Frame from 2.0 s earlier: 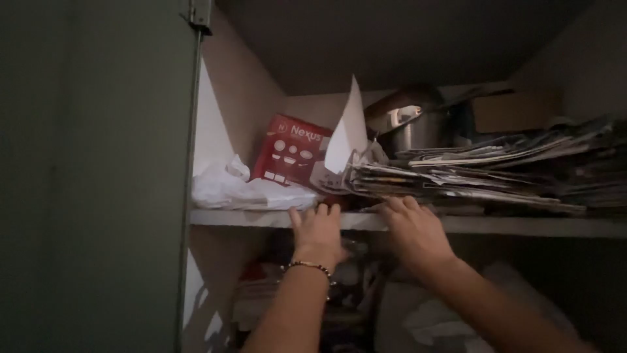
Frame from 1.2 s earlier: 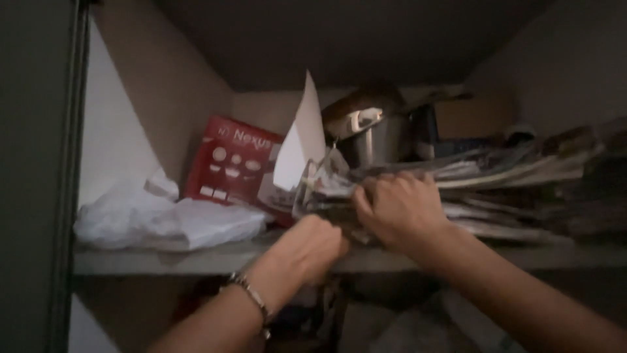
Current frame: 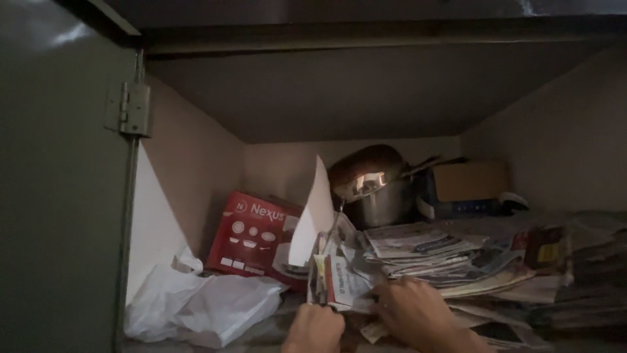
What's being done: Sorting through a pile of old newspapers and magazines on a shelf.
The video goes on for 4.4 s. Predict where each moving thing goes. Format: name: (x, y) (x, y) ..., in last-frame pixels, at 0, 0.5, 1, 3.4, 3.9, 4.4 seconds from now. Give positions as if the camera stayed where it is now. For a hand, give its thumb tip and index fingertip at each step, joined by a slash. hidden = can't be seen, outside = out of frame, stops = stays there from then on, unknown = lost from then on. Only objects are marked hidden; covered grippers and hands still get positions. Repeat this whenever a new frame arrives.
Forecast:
small white lid with black knob: (512, 202) (512, 202) hidden (488, 203) (488, 178) (488, 149)
left hand: (335, 330)/(330, 329) (377, 271)/(370, 273) (464, 213)/(456, 211) unknown
right hand: (376, 306)/(381, 294) (404, 277)/(399, 273) (496, 188)/(502, 188) (499, 207)/(502, 196) (503, 191)/(505, 178) (503, 162)/(503, 153)

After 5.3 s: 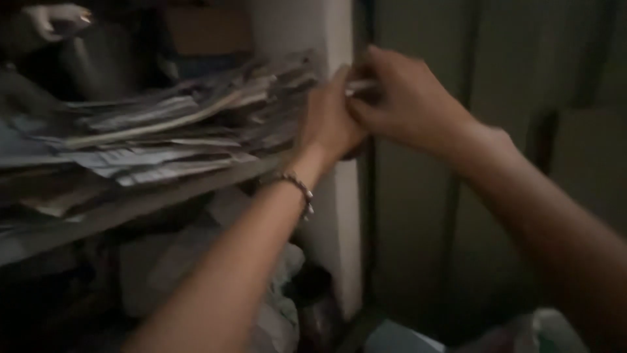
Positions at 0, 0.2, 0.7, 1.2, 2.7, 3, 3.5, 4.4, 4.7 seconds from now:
small white lid with black knob: (361, 88) (436, 139) (587, 239) (584, 323) hidden hidden hidden hidden hidden
white sack with red and blue print: (534, 335) (534, 335) (534, 335) outside outside outside outside hidden hidden
left hand: (374, 106)/(364, 75) (442, 159)/(428, 131) (581, 294)/(512, 201) (541, 312)/(497, 259) (554, 331)/(549, 322) (566, 332)/(565, 327) (551, 315)/(551, 310) (249, 117)/(249, 96) (155, 119)/(145, 80)
right hand: (351, 100)/(360, 74) (425, 155)/(432, 129) (593, 251)/(610, 233) (609, 337)/(602, 319) (545, 346)/(543, 332) (553, 349)/(553, 342) (599, 351)/(601, 351) (273, 147)/(275, 144) (173, 123)/(157, 87)

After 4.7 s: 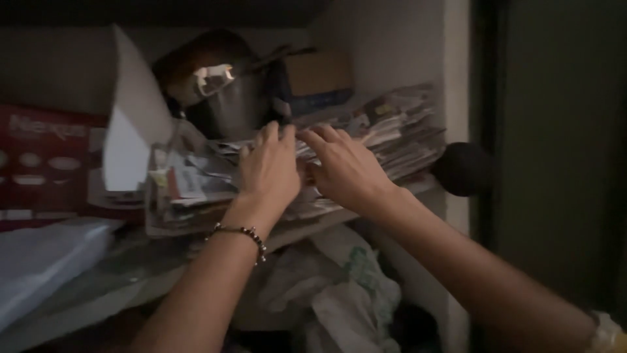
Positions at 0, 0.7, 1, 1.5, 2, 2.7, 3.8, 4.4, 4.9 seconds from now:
newspaper with blue Sunday front page: (240, 149) (240, 149) (240, 149) (240, 149) (240, 149) (263, 148) (246, 144) (252, 140) (242, 145)
left hand: (296, 162)/(291, 130) (277, 161)/(260, 146) (270, 169)/(265, 162) (250, 168)/(250, 161) (247, 166)/(223, 148) (247, 151)/(213, 153) (197, 155)/(199, 141) (205, 131)/(204, 121) (194, 150)/(193, 148)
right hand: (315, 167)/(305, 137) (284, 164)/(276, 150) (276, 168)/(276, 155) (265, 171)/(268, 153) (269, 167)/(263, 153) (285, 164)/(275, 152) (258, 147)/(276, 157) (275, 145)/(281, 147) (272, 154)/(291, 149)

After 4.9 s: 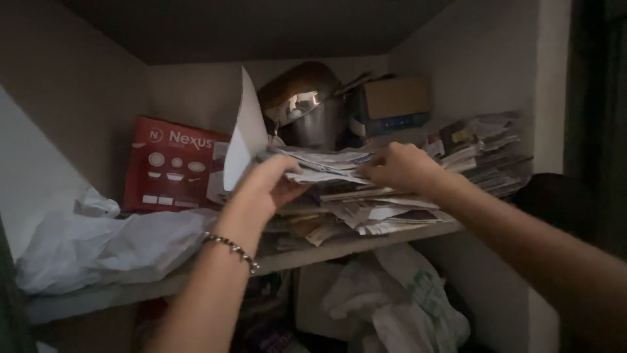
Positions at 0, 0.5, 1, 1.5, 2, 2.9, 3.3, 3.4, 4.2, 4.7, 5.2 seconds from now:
newspaper with blue Sunday front page: (328, 165) (305, 169) (259, 144) (219, 139) (256, 152) (337, 186) (332, 191) (331, 194) (294, 193) (297, 212) (306, 221)
left hand: (297, 170)/(296, 167) (266, 162)/(266, 160) (200, 110)/(210, 120) (148, 104)/(159, 119) (199, 133)/(199, 115) (332, 119)/(291, 133) (305, 114)/(284, 126) (288, 120)/(282, 131) (224, 151)/(239, 161) (211, 210)/(223, 217) (232, 235)/(235, 236)
right hand: (361, 176)/(378, 172) (341, 183)/(361, 140) (361, 181)/(371, 170) (335, 175)/(339, 168) (363, 119)/(334, 153) (359, 110)/(347, 114) (341, 111)/(322, 127) (337, 115)/(322, 137) (376, 156)/(391, 142) (381, 167)/(390, 154) (373, 178)/(368, 136)

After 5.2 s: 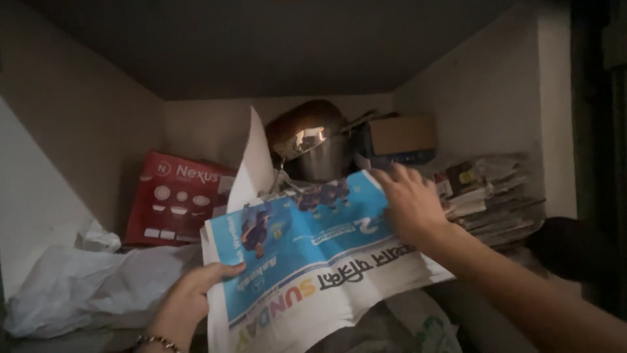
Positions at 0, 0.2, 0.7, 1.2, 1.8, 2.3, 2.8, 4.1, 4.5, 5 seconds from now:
newspaper with blue Sunday front page: (318, 255) (318, 265) (316, 270) (321, 268) (314, 252) (358, 250) (406, 339) outside outside outside
left hand: (242, 267)/(245, 267) (247, 262)/(246, 262) (251, 258)/(239, 257) (250, 258)/(238, 258) (221, 229)/(214, 220) (276, 193)/(264, 177) (360, 294)/(352, 271) outside outside outside
right hand: (386, 213)/(381, 171) (332, 250)/(321, 218) (320, 268)/(320, 232) (321, 272)/(322, 234) (318, 253)/(319, 219) (387, 260)/(403, 213) (512, 351)/(502, 348) outside outside outside

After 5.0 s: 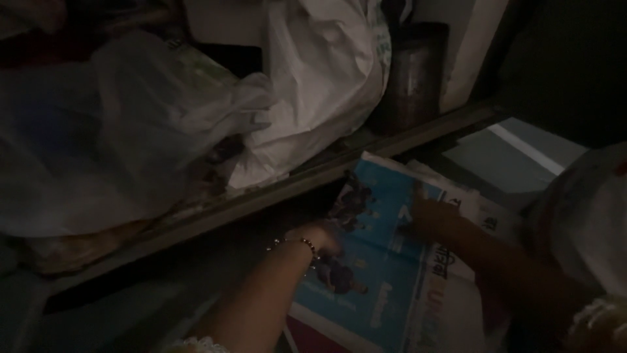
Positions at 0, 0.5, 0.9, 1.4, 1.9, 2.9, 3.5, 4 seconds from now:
left hand: (339, 254)/(328, 244) (338, 262)/(329, 222) (333, 259)/(323, 241) (310, 244)/(301, 214) (307, 273)/(293, 265) (319, 278)/(294, 283) (321, 274)/(302, 278) (311, 269)/(297, 267)
right hand: (395, 236)/(420, 181) (407, 200)/(424, 167) (415, 173)/(421, 158) (415, 189)/(421, 169) (422, 215)/(433, 190) (452, 204)/(461, 202) (440, 221)/(453, 205) (441, 213)/(451, 181)

